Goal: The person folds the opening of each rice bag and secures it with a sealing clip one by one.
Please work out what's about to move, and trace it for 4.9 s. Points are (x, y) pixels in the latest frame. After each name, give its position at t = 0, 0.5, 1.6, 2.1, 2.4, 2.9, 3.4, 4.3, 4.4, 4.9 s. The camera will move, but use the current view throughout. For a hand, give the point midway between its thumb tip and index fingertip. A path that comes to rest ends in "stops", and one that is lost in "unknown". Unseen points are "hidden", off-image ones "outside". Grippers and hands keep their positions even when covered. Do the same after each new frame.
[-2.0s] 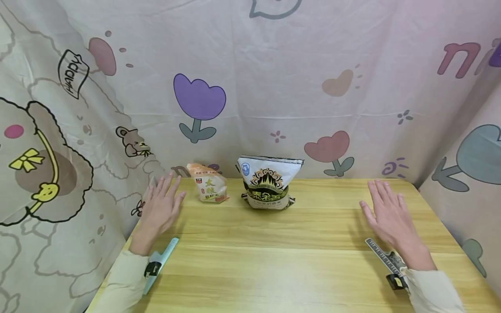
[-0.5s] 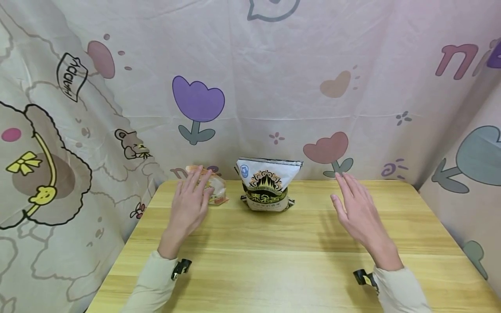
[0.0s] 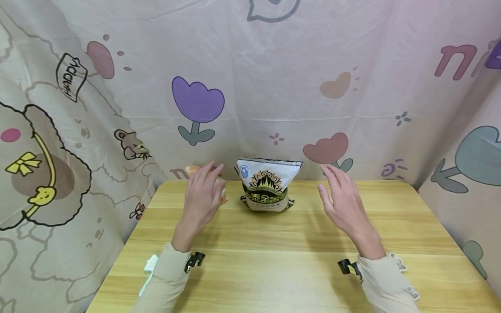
white and gold rice bag: (267, 185) (267, 185) (266, 185) (266, 186) (266, 187) (267, 189) (272, 194) (288, 207) stops
left hand: (217, 174) (230, 165) (253, 161) (255, 163) (254, 166) (252, 169) (256, 177) (275, 186) (276, 187) (281, 188)
right hand: (318, 177) (303, 168) (272, 162) (269, 164) (269, 165) (272, 168) (276, 175) (294, 187) stops

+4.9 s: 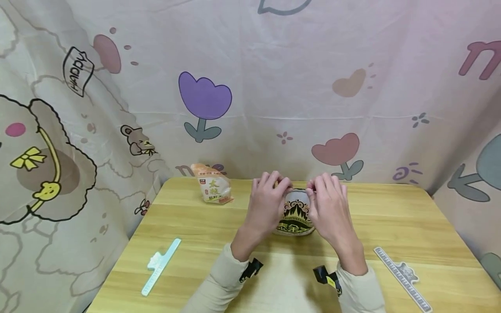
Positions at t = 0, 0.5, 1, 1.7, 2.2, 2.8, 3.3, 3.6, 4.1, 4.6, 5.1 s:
white and gold rice bag: (296, 212) (290, 211) (286, 215) (285, 212) (287, 211) (292, 209) (289, 211) stops
left hand: (288, 190) (269, 193) (271, 194) (265, 193) (263, 194) (267, 194) (271, 192) (273, 191) (271, 192) (267, 194) (261, 198)
right hand: (305, 191) (304, 191) (280, 192) (275, 189) (278, 186) (286, 183) (278, 188) stops

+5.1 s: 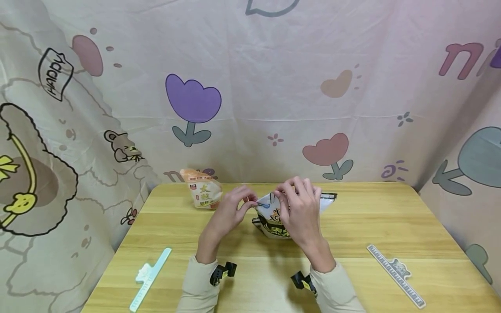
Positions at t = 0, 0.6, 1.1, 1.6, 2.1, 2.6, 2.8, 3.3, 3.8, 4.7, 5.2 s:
left hand: (253, 204) (263, 202) (267, 198) (262, 201) (254, 205) (252, 207) (252, 206) (243, 210) (217, 214) (176, 233) (163, 245)

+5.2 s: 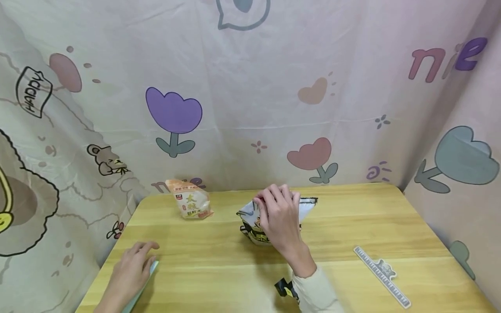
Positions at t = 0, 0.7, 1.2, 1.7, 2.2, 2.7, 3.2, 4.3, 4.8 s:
mint green sealing clip: (142, 286) (141, 285) (141, 285) (140, 285) (141, 284) (144, 277) (159, 260) (187, 232) (193, 224)
left hand: (148, 257) (131, 272) unknown

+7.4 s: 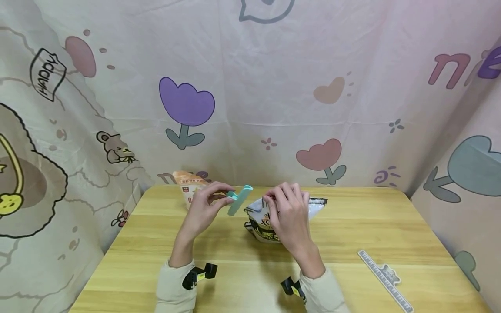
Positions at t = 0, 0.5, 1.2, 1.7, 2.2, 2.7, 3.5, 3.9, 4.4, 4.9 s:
white and gold rice bag: (268, 221) (268, 222) (269, 221) (269, 222) (270, 221) (277, 219) (278, 220) stops
mint green sealing clip: (240, 200) (242, 200) (245, 200) (247, 200) (253, 201) (253, 202) (261, 203) (260, 202) stops
left hand: (228, 196) (231, 196) (233, 196) (234, 197) (240, 199) (243, 198) (250, 200) (251, 199) (252, 200) (261, 199)
right hand: (259, 198) (260, 198) (260, 198) (259, 198) (263, 197) (280, 201) (278, 201) (278, 199) (286, 201) (297, 201)

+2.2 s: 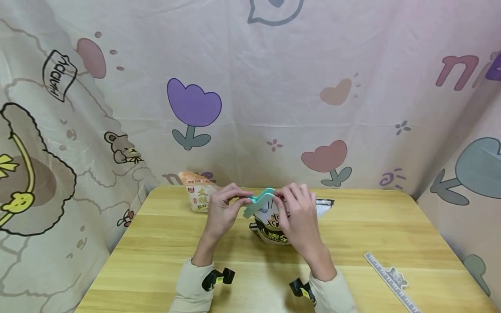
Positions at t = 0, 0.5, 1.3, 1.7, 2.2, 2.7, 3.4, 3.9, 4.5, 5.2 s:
white and gold rice bag: (277, 222) (283, 220) (285, 221) (284, 221) (285, 221) (288, 221) (291, 220) (288, 215) (279, 203) (265, 186)
left hand: (247, 199) (249, 198) (257, 200) (258, 200) (259, 201) (268, 200) (286, 198) (279, 187) (270, 171) (257, 154)
right hand: (270, 198) (286, 202) (284, 201) (285, 200) (292, 202) (304, 202) (302, 202) (295, 191) (283, 172) (267, 156)

